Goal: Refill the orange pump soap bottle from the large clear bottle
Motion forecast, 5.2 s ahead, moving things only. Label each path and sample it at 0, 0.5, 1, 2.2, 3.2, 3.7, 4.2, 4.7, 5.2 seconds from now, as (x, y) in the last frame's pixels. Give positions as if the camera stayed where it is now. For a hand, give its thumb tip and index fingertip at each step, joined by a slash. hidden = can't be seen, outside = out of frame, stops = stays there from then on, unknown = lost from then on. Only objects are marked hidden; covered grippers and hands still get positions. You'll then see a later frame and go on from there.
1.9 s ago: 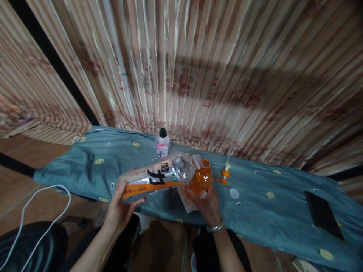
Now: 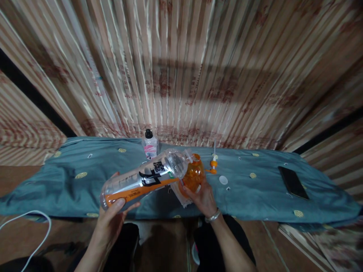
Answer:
large clear bottle with silver and orange label: (146, 180) (144, 179) (142, 180) (142, 179) (140, 181) stops
left hand: (127, 194)/(121, 179) (125, 195)/(120, 179) (126, 197)/(112, 174) (127, 198)/(108, 172) (126, 195)/(118, 178) (125, 196)/(120, 182) (123, 197)/(118, 183) stops

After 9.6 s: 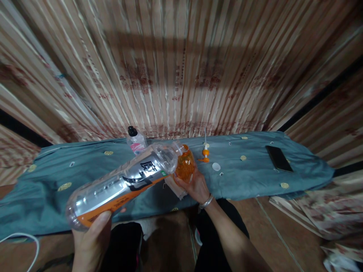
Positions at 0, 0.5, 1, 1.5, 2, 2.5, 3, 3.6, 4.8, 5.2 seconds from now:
left hand: (111, 205)/(99, 188) (112, 204)/(99, 187) (112, 204)/(99, 189) (112, 205)/(102, 189) (111, 203)/(101, 188) (111, 205)/(98, 189) (111, 205)/(101, 190) (113, 205)/(94, 181) (111, 204)/(90, 182) (118, 201)/(96, 178)

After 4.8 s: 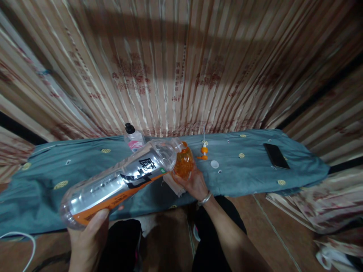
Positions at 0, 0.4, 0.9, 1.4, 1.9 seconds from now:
large clear bottle with silver and orange label: (121, 181) (121, 182) (121, 181) (127, 179) (131, 178)
left hand: (108, 202)/(85, 180) (114, 200)/(91, 176) (115, 201)/(85, 175) (114, 200)/(105, 187) (116, 197)/(110, 183)

